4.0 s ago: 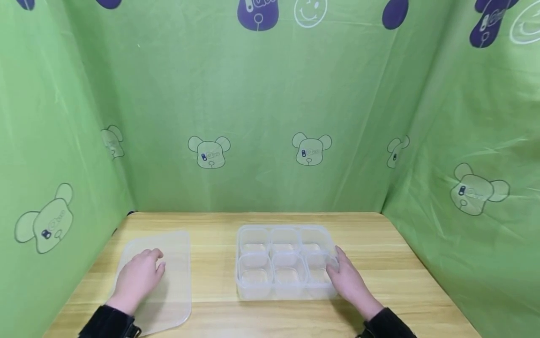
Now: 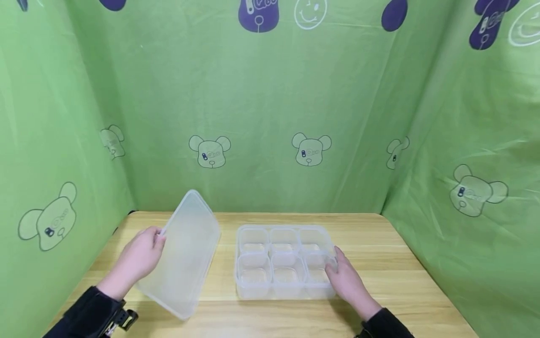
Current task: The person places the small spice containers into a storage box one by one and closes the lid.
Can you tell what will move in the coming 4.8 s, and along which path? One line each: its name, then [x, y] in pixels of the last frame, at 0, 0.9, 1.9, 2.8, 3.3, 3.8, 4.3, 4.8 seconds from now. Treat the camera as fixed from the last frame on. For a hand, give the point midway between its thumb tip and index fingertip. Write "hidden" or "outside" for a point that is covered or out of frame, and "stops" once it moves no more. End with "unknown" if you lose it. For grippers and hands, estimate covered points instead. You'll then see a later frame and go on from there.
translucent plastic lid: [180, 253] [216, 227] [262, 223] [275, 244] [277, 249] stops
left hand: [178, 234] [218, 220] [261, 231] [278, 259] [278, 273] [263, 254] [239, 243] [238, 245]

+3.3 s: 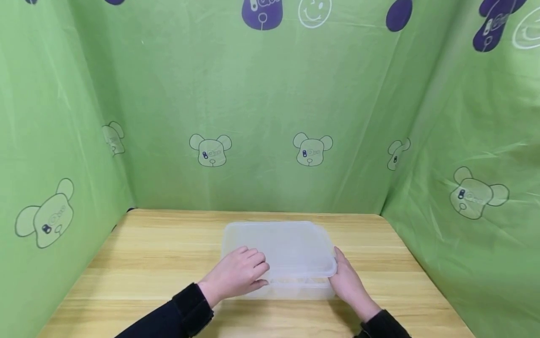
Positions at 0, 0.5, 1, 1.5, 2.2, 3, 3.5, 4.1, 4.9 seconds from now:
left hand: [278, 273] [263, 253] [239, 242] [238, 244] [238, 243] [238, 242] [238, 246] [239, 245] [247, 242]
right hand: [344, 251] [344, 251] [345, 252] [345, 253] [348, 250] [339, 241] [337, 245] [339, 246] [347, 245]

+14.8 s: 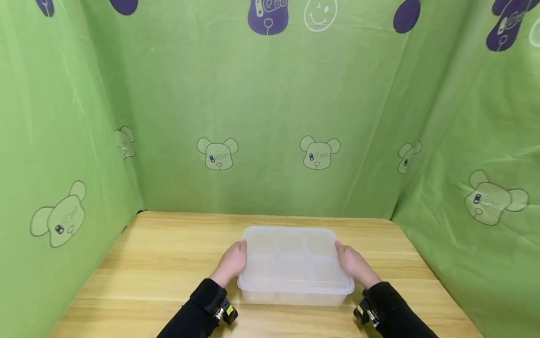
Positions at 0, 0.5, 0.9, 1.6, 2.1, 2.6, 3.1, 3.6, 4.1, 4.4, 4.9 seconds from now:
translucent plastic lid: [293, 258] [293, 258] [293, 259] [294, 258] [295, 260] [293, 262] [289, 262] [285, 262] stops
clear compartment storage box: [293, 275] [293, 275] [293, 275] [295, 274] [295, 276] [292, 277] [289, 276] [285, 275] stops
left hand: [258, 242] [258, 242] [257, 250] [259, 270] [257, 270] [253, 260] [254, 252] [264, 252] [263, 247] stops
right hand: [350, 244] [350, 244] [349, 245] [342, 231] [344, 235] [352, 244] [357, 261] [353, 279] [347, 294] [341, 299] [339, 294]

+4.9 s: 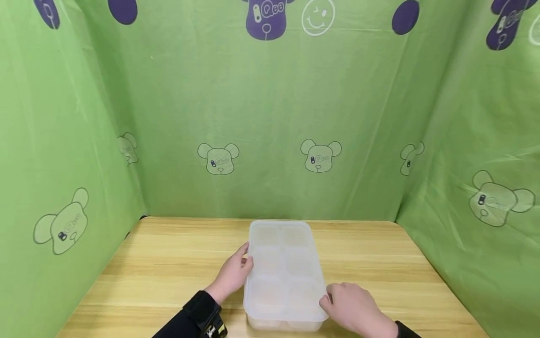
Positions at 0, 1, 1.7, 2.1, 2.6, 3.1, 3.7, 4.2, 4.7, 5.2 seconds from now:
right hand: [341, 298] [328, 246] [326, 248] stops

